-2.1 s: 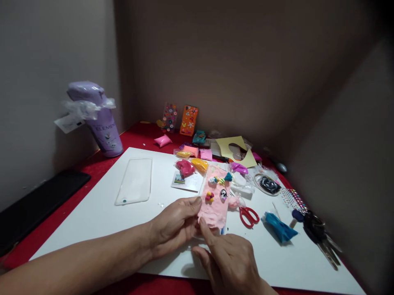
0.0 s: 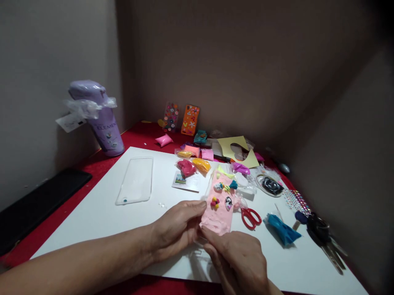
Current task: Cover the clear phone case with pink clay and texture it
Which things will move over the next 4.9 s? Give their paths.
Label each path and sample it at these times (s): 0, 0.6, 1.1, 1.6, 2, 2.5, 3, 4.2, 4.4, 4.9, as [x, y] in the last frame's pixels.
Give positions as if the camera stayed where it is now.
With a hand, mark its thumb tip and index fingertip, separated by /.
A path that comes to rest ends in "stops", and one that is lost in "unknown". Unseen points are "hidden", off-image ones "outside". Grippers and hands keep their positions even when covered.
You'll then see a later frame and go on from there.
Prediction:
left hand: [210, 204]/[222, 216] [213, 205]/[222, 220] [210, 204]/[221, 218] [207, 200]/[223, 203] [208, 201]/[223, 205] [209, 202]/[222, 207] [210, 203]/[224, 210] [212, 204]/[214, 220] stops
right hand: [209, 250]/[203, 231] [207, 247]/[202, 229] [207, 247]/[200, 230] [203, 248]/[201, 229] [206, 248]/[203, 230] [198, 256]/[198, 239] [200, 250]/[198, 231] [204, 246]/[200, 228] [206, 245]/[202, 228] [208, 242]/[203, 224]

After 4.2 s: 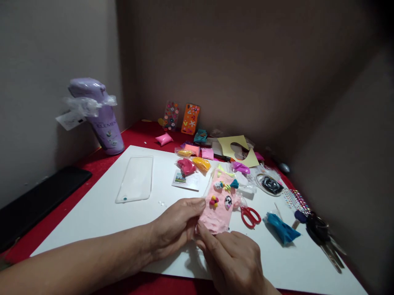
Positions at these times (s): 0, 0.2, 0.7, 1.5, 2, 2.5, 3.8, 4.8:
clear phone case with pink clay and charms: [217, 207] [217, 207] [218, 209] [218, 209] [218, 210] [218, 210] [210, 202] [211, 203]
left hand: [212, 202]/[214, 217] [210, 202]/[216, 217] [211, 204]/[215, 218] [210, 204]/[213, 219] [210, 205]/[211, 219] [209, 205]/[213, 220] [205, 191]/[217, 193] [205, 194]/[215, 200]
right hand: [203, 244]/[200, 226] [206, 243]/[201, 226] [208, 240]/[203, 222] [208, 242]/[203, 222] [207, 241]/[201, 223] [208, 242]/[202, 224] [213, 240]/[208, 223] [213, 241]/[208, 225]

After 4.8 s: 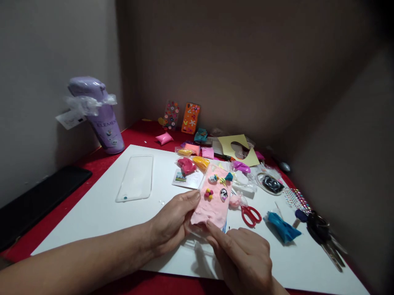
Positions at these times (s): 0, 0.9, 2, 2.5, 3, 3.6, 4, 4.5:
right hand: [213, 240]/[209, 224] [210, 244]/[205, 227] [205, 248]/[201, 232] [208, 246]/[204, 233] [208, 246]/[204, 234] [214, 242]/[212, 240] [217, 240]/[215, 243] [215, 244]/[221, 258]

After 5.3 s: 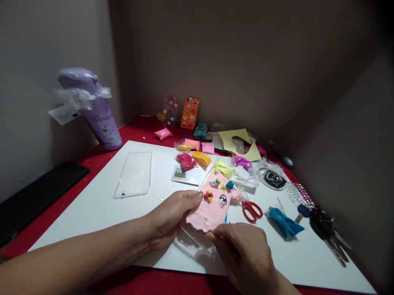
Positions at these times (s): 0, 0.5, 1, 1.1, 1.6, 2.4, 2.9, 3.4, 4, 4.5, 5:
clear phone case with pink clay and charms: [209, 206] [209, 207] [209, 208] [209, 208] [210, 209] [210, 206] [208, 198] [207, 196] [207, 196] [206, 194] [205, 192]
left hand: [208, 193]/[214, 209] [208, 195]/[210, 213] [207, 196]/[209, 215] [207, 196]/[209, 215] [207, 195]/[212, 214] [208, 193]/[210, 210] [203, 186]/[203, 202] [201, 186]/[213, 194] [201, 187]/[213, 195] [200, 186]/[210, 193] [198, 183]/[208, 189]
right hand: [218, 236]/[217, 245] [217, 238]/[213, 245] [215, 239]/[212, 246] [215, 241]/[212, 248] [213, 242]/[209, 248] [216, 241]/[210, 244] [216, 238]/[210, 221] [208, 241]/[206, 225] [212, 236]/[208, 220] [209, 242]/[205, 225] [211, 242]/[207, 223]

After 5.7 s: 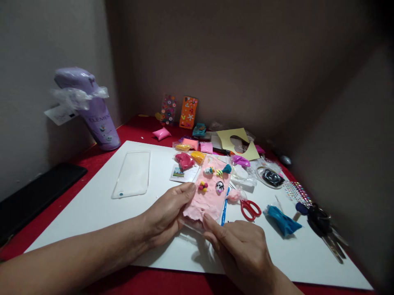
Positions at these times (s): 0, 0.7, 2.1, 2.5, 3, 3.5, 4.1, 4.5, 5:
clear phone case with pink clay and charms: [206, 194] [206, 193] [207, 198] [208, 201] [209, 202] [209, 203] [207, 200] stops
left hand: [200, 185]/[205, 198] [199, 185]/[209, 191] [204, 187]/[205, 200] [204, 188]/[213, 199] [203, 190]/[209, 205] [205, 191]/[211, 205] [202, 187]/[210, 198] [202, 188]/[204, 200] [203, 189]/[202, 203]
right hand: [212, 234]/[205, 217] [210, 237]/[203, 223] [210, 243]/[204, 228] [208, 245]/[201, 230] [207, 245]/[200, 232] [206, 244]/[198, 233] [208, 243]/[199, 230] [210, 243]/[201, 229] [213, 245]/[205, 233]

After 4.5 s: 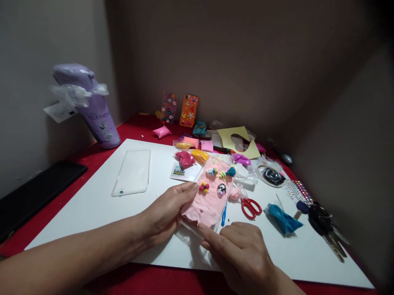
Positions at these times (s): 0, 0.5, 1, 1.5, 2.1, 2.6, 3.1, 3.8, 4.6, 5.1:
left hand: [202, 185]/[204, 197] [203, 186]/[203, 201] [204, 186]/[202, 201] [204, 186]/[207, 202] [204, 187]/[205, 203] [205, 187]/[204, 205] [205, 188]/[206, 205] [204, 188]/[205, 205] [205, 188]/[204, 205] [204, 187]/[206, 203]
right hand: [210, 240]/[201, 227] [213, 243]/[205, 230] [216, 237]/[206, 232] [209, 237]/[206, 227] [218, 237]/[214, 232] [220, 230]/[212, 219] [207, 237]/[201, 221] [210, 237]/[203, 220] [210, 235]/[204, 220] [213, 231]/[208, 218]

